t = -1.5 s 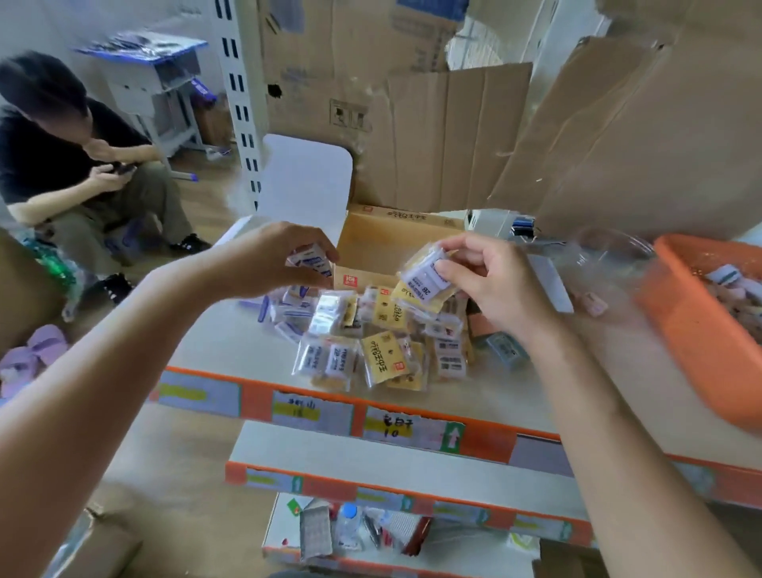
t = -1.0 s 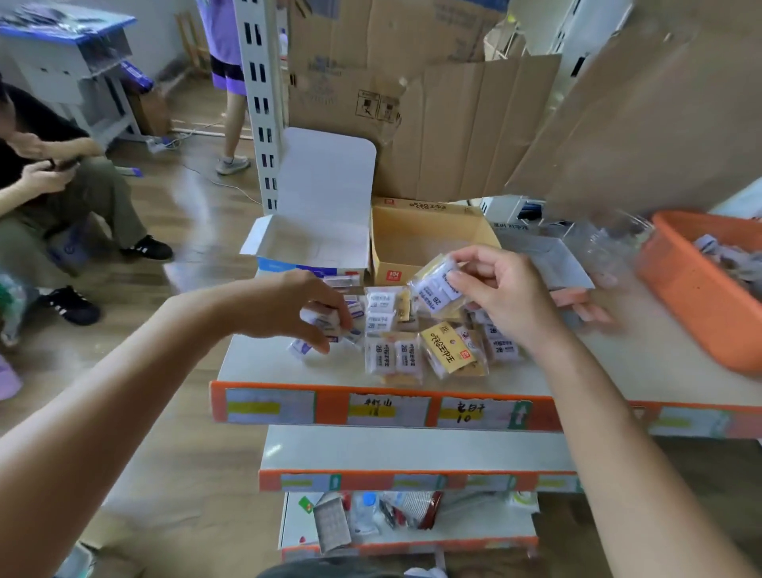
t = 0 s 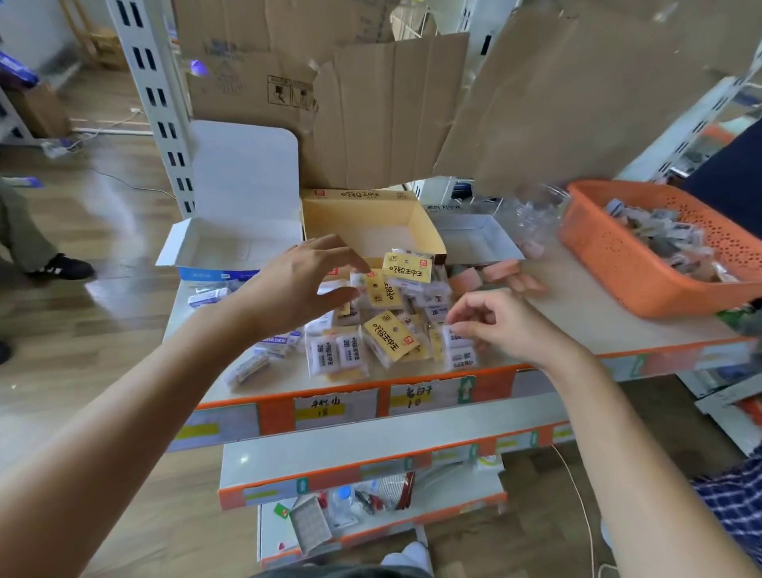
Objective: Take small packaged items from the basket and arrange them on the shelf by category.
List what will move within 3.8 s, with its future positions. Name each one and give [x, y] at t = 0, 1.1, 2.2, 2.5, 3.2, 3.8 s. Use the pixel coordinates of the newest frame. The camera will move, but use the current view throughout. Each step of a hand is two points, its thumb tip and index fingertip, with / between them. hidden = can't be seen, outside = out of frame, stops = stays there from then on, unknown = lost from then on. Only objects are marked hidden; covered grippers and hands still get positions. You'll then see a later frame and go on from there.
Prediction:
light blue eraser block: hidden hidden [620, 260] [620, 260] [620, 257] [639, 229]
left hand: [359, 289]/[371, 271] [471, 236]/[463, 197] [605, 205]/[600, 184] [637, 211]/[627, 191] [645, 214]/[636, 202] [648, 221]/[635, 206]
right hand: [448, 330]/[448, 329] [551, 228]/[542, 188] [664, 204]/[647, 174] [673, 211]/[651, 187] [637, 271]/[613, 262] [643, 237]/[626, 224]

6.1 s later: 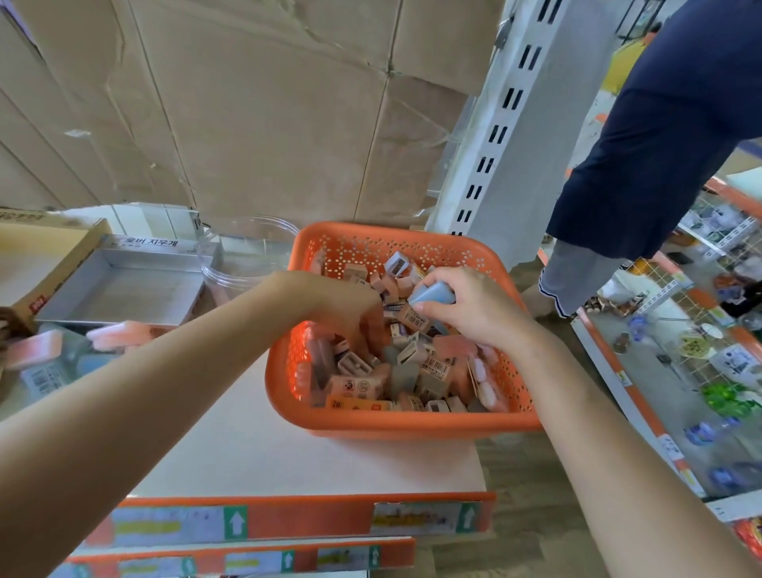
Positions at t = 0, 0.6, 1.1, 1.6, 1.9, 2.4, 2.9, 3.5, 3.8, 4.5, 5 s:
light blue eraser block: [433, 296] [435, 290] [430, 268] [325, 257] [191, 250] [112, 380] [109, 403] stops
pair of white erasers in blue-striped sleeves: hidden [385, 318] [362, 286] [212, 266] [50, 278] outside outside outside outside outside outside
left hand: [362, 362]/[372, 358] [380, 330]/[388, 329] [355, 272]/[367, 263] [210, 250]/[222, 238] [71, 260]/[82, 251] outside/[11, 307] outside outside outside outside outside
right hand: [413, 302]/[416, 294] [412, 299]/[414, 290] [403, 277]/[409, 265] [300, 269]/[301, 253] [166, 266]/[166, 247] [85, 396]/[89, 374] [77, 352]/[114, 339] outside outside outside [29, 307]/[68, 246]

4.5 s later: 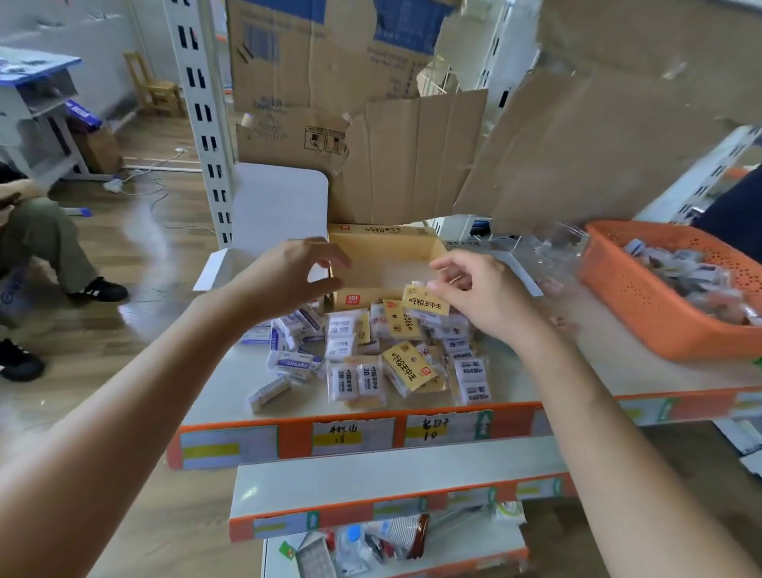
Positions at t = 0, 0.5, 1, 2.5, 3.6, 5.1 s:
light blue eraser block: hidden hidden hidden [699, 301] [663, 273] [584, 252]
clear eraser pack with yellow card: [700, 326] [700, 326] [700, 326] [700, 326] [700, 326] [660, 258]
left hand: [343, 281]/[351, 265] [466, 280]/[467, 237] [557, 269]/[544, 236] [645, 283]/[661, 287] [656, 273]/[649, 265] [563, 259]/[565, 241]
right hand: [426, 281]/[427, 264] [520, 282]/[519, 242] [617, 270]/[610, 234] [698, 282]/[670, 265] [709, 272]/[688, 261] [644, 250]/[641, 247]

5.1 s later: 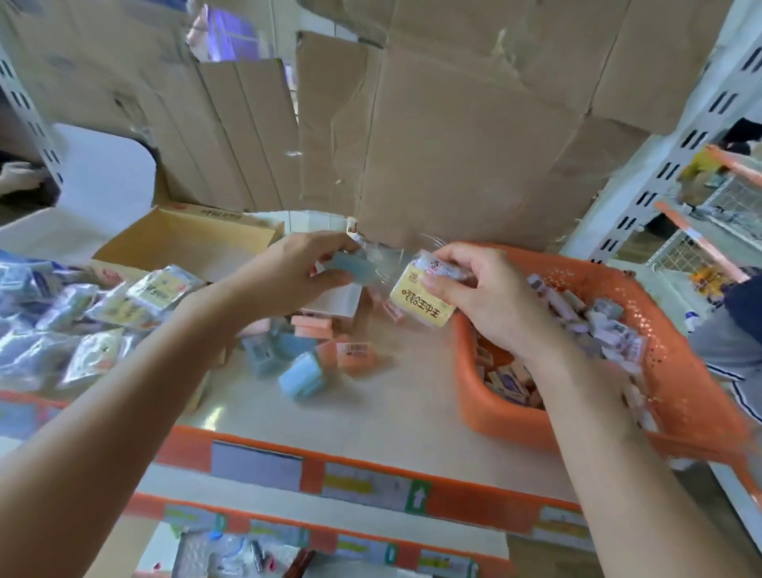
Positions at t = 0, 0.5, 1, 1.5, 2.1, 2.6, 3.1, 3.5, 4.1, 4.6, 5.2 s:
light blue eraser block: [351, 267] [277, 345] [276, 354] stops
clear eraser pack with yellow card: [426, 290] [323, 310] [328, 312] [211, 330] [154, 356] stops
left hand: [346, 273]/[360, 253] [279, 347]/[298, 325] [243, 285]/[265, 259] [130, 253]/[149, 226] [95, 263]/[122, 246] [139, 262]/[163, 242] [254, 289]/[277, 249] [301, 288]/[322, 249] [415, 288]/[422, 257] [516, 313]/[520, 281] [522, 383]/[548, 341]
right hand: [414, 276]/[412, 271] [311, 297]/[316, 295] [324, 299]/[316, 294] [211, 321]/[200, 308] [130, 353]/[182, 328] [223, 300]/[247, 269] [316, 313]/[328, 269] [352, 316]/[376, 272] [508, 314]/[507, 272] [585, 319]/[576, 279] [574, 324]/[558, 294]

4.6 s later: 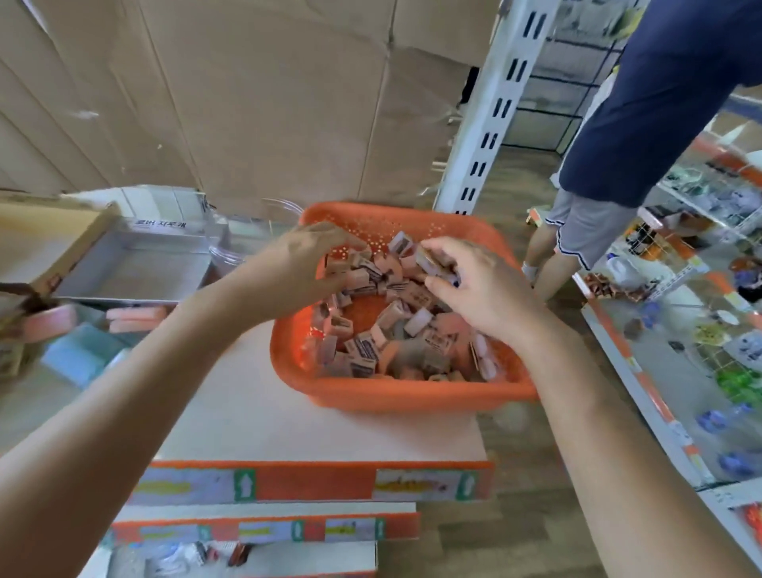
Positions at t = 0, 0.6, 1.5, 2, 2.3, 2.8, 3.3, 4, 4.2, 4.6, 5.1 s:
bunch of small wrapped erasers: hidden hidden [362, 259] [361, 265] [361, 265] [361, 260] [279, 217] [274, 279] stops
bunch of blue and white erasers: [363, 349] [363, 349] [363, 349] [363, 349] [354, 355] [356, 334] [366, 274] [295, 239] [297, 240] [216, 240] outside
left hand: [354, 275]/[362, 241] [381, 347]/[412, 299] [367, 266]/[380, 238] [362, 277]/[369, 250] [363, 275]/[372, 249] [361, 272]/[374, 246] [293, 233]/[301, 193] [242, 237]/[272, 211] [235, 233]/[266, 216] [121, 226]/[142, 197] outside
right hand: [427, 272]/[420, 232] [418, 280]/[408, 250] [372, 314]/[367, 282] [351, 376]/[339, 337] [351, 380]/[331, 339] [346, 358]/[330, 328] [352, 292]/[341, 261] [274, 251]/[267, 220] [274, 250]/[272, 221] [198, 252]/[192, 224] outside

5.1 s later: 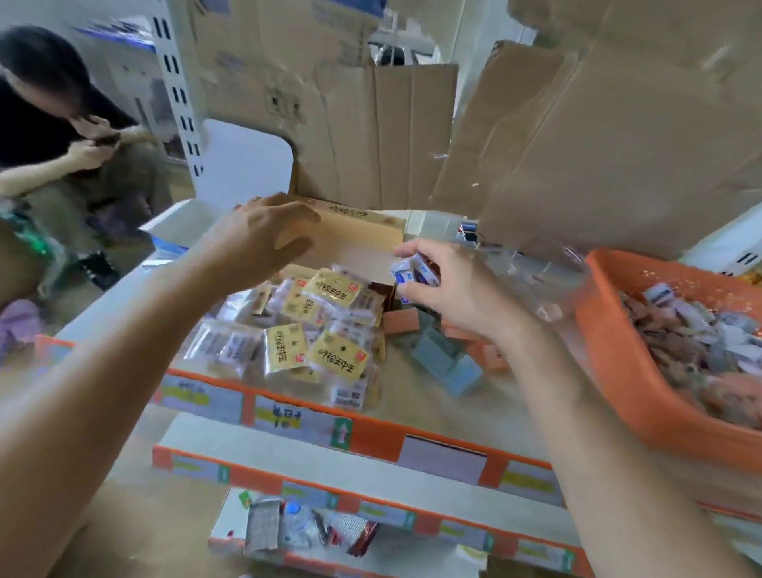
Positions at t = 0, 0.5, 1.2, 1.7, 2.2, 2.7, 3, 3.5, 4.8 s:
bunch of blue and white erasers: [414, 273] [230, 265] [135, 280] [138, 291] hidden hidden hidden hidden hidden
left hand: [308, 240]/[317, 218] [199, 215]/[217, 193] [147, 223]/[162, 201] [181, 222]/[199, 198] [324, 251]/[336, 223] [487, 305]/[494, 270] [541, 294]/[552, 265] [656, 301]/[621, 272] [713, 334]/[701, 319]
right hand: [397, 280]/[389, 248] [214, 280]/[229, 245] [133, 278]/[155, 267] [211, 250]/[218, 214] [403, 283]/[411, 235] [568, 322]/[574, 274] [611, 322]/[633, 267] [717, 312]/[728, 271] [733, 406]/[715, 373]

